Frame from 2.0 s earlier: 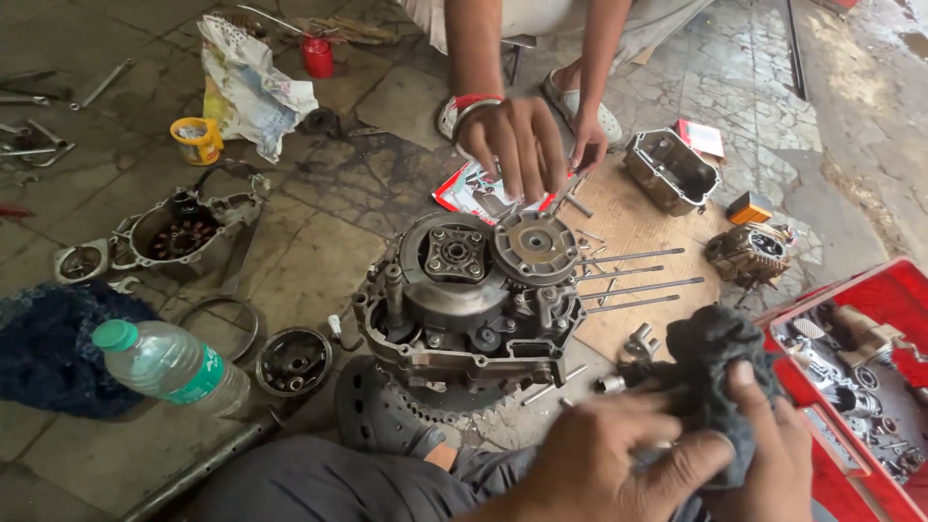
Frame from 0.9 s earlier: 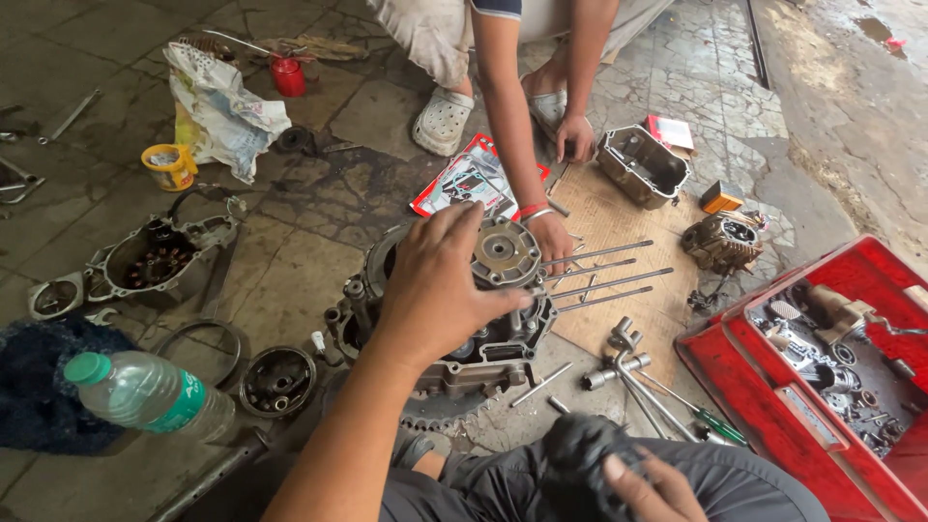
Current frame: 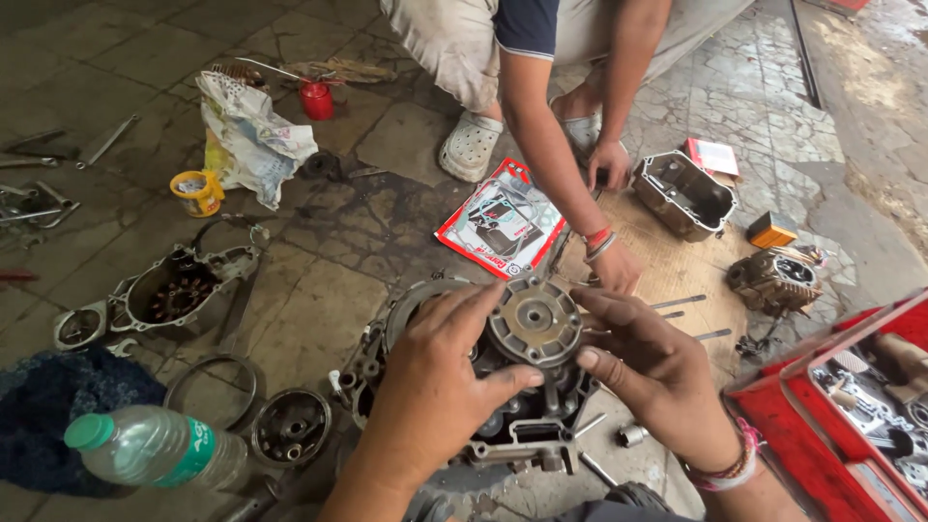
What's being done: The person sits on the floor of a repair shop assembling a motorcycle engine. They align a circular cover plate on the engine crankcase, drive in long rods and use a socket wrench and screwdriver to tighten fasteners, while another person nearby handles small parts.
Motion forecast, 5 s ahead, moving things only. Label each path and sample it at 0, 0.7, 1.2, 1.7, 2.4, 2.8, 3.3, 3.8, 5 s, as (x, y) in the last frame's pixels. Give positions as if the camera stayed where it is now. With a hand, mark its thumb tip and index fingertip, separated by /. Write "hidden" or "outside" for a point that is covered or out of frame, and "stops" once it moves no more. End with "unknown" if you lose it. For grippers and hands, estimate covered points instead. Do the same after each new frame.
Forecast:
left hand: (530, 379)/(497, 284) (527, 371)/(490, 281) (531, 367)/(492, 286) (533, 368)/(494, 286) (519, 371)/(475, 274) (521, 359)/(476, 274) (515, 357)/(474, 272) (532, 367)/(494, 287) (500, 303)/(503, 283)
right hand: (580, 360)/(577, 302) (582, 347)/(578, 304) (584, 341)/(580, 299) (591, 328)/(582, 304) (793, 285)/(775, 283) (766, 292)/(748, 295) (760, 294)/(720, 274) (781, 319)/(764, 298) (673, 473)/(638, 461)

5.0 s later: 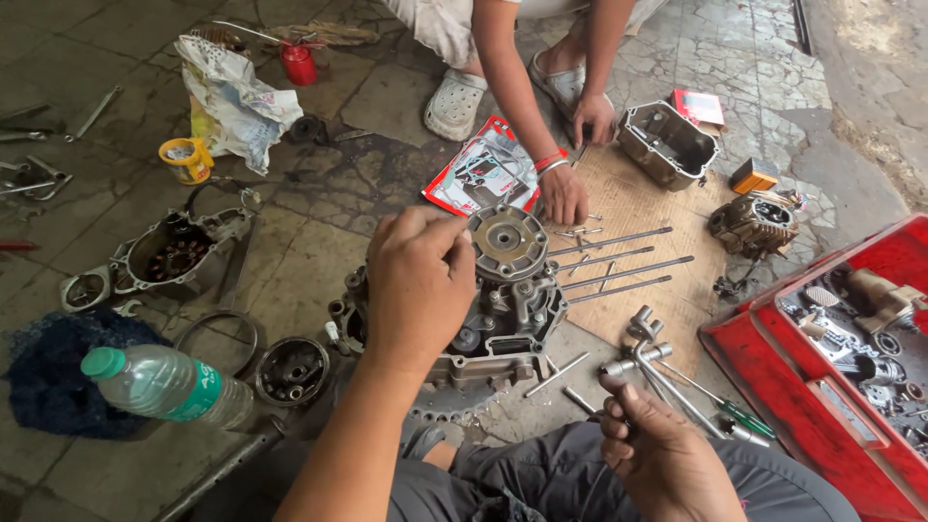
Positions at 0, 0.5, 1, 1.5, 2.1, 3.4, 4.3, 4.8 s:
left hand: (461, 232)/(463, 214) (459, 236)/(458, 224) (462, 237)/(459, 232) (461, 239)/(459, 231) (457, 235)/(460, 220) (460, 235)/(458, 233) (455, 238)/(460, 231) (462, 233)/(449, 232)
right hand: (634, 390)/(605, 384) (591, 262)/(597, 269) (526, 241)/(534, 232) (533, 229)/(539, 224) (537, 256)/(542, 245) (527, 242)/(544, 238) (522, 241)/(557, 242) (522, 241)/(553, 237)

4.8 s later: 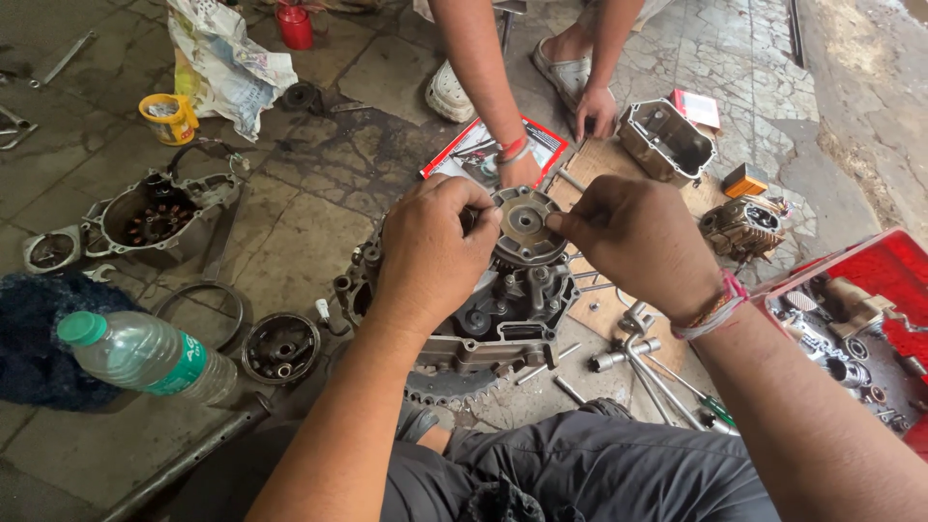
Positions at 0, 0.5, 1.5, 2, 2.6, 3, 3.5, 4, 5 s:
right hand: (555, 226)/(584, 225) (553, 225)/(581, 223) (544, 228)/(587, 231) (567, 230)/(563, 223) (554, 223)/(579, 222) stops

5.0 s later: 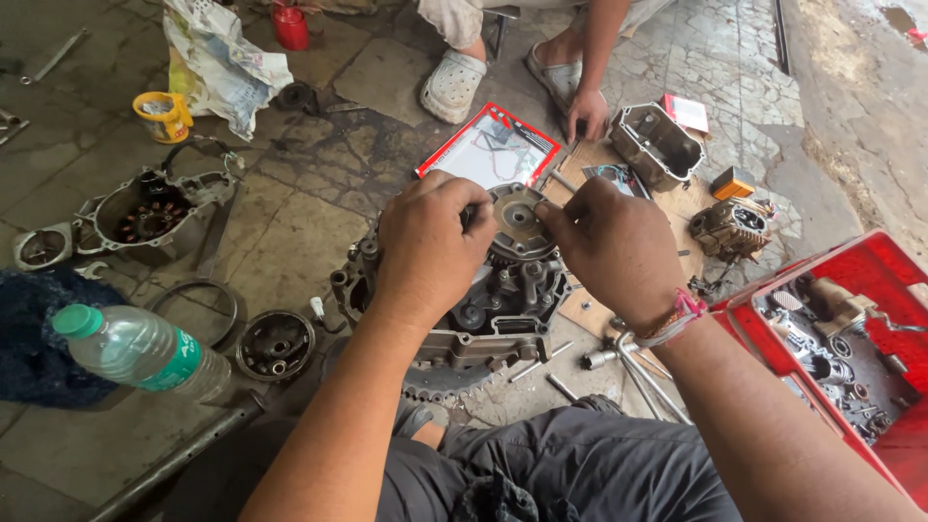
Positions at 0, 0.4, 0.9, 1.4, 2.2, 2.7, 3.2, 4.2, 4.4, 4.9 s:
left hand: (487, 207)/(479, 205) (488, 210)/(479, 207) (486, 211)/(475, 210) (484, 211)/(476, 210) (617, 370)/(613, 354) (537, 258)/(538, 233) (527, 257)/(536, 243) (534, 253)/(531, 239) (532, 248)/(524, 238) (525, 256)/(524, 244)
right hand: (542, 212)/(572, 219) (548, 213)/(572, 221) (547, 215)/(571, 219) (542, 209)/(568, 219) (648, 345)/(600, 313) (669, 334)/(638, 338) (655, 333)/(623, 315) (522, 196)/(517, 180) (526, 191)/(524, 181) (519, 192)/(539, 189)

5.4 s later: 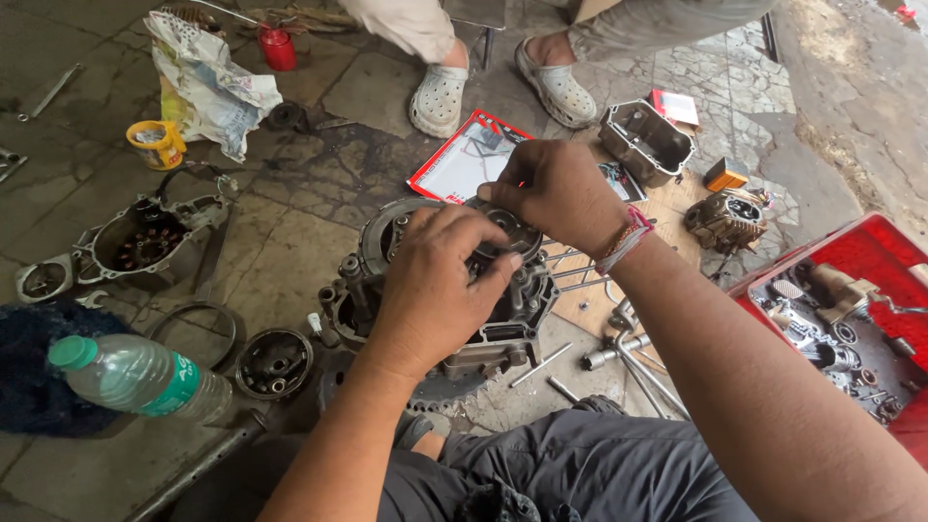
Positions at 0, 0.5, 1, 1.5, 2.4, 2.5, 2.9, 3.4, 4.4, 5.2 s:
green-handled screwdriver: (733, 414) (733, 414) (733, 414) (733, 414) (733, 414) (733, 414) (745, 441) (761, 477) outside outside
left hand: (513, 260)/(499, 246) (506, 257)/(505, 248) (504, 261)/(510, 244) (506, 253)/(505, 248) (504, 258)/(521, 223) (497, 256)/(516, 207) (493, 312)/(483, 254) outside/(644, 482) outside outside
right hand: (486, 195)/(515, 191) (486, 197)/(500, 190) (483, 195)/(503, 183) (484, 190)/(502, 174) (700, 412)/(690, 387) (697, 424)/(690, 400) (717, 397)/(720, 386) (757, 457)/(731, 444) (873, 474)/(823, 478) outside

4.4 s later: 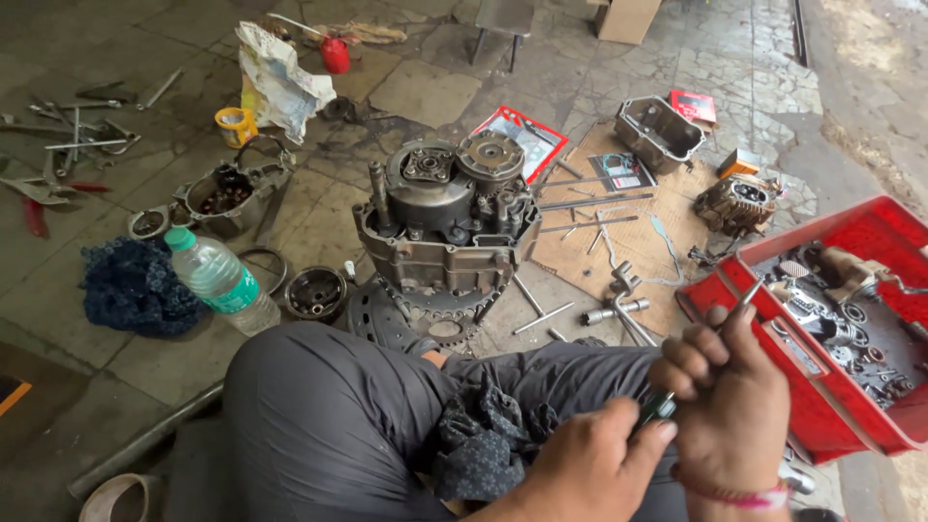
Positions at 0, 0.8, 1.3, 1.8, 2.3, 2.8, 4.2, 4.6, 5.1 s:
green-handled screwdriver: (696, 362) (561, 447) (583, 263) (522, 261) (395, 275) (546, 346) (595, 113) (561, 62) (573, 73)
left hand: (665, 430)/(627, 439) (562, 460)/(532, 462) (443, 314)/(444, 307) (430, 346)/(424, 329) (359, 242)/(379, 244) (441, 311)/(460, 305) (504, 139)/(503, 144) (487, 134)/(487, 120) (487, 134)/(486, 123)
right hand: (751, 309)/(713, 316) (623, 435)/(619, 391) (570, 315)/(560, 309) (517, 303)/(519, 294) (528, 413)/(526, 427) (571, 360)/(558, 344) (538, 135)/outside (497, 11)/outside (481, 14)/outside

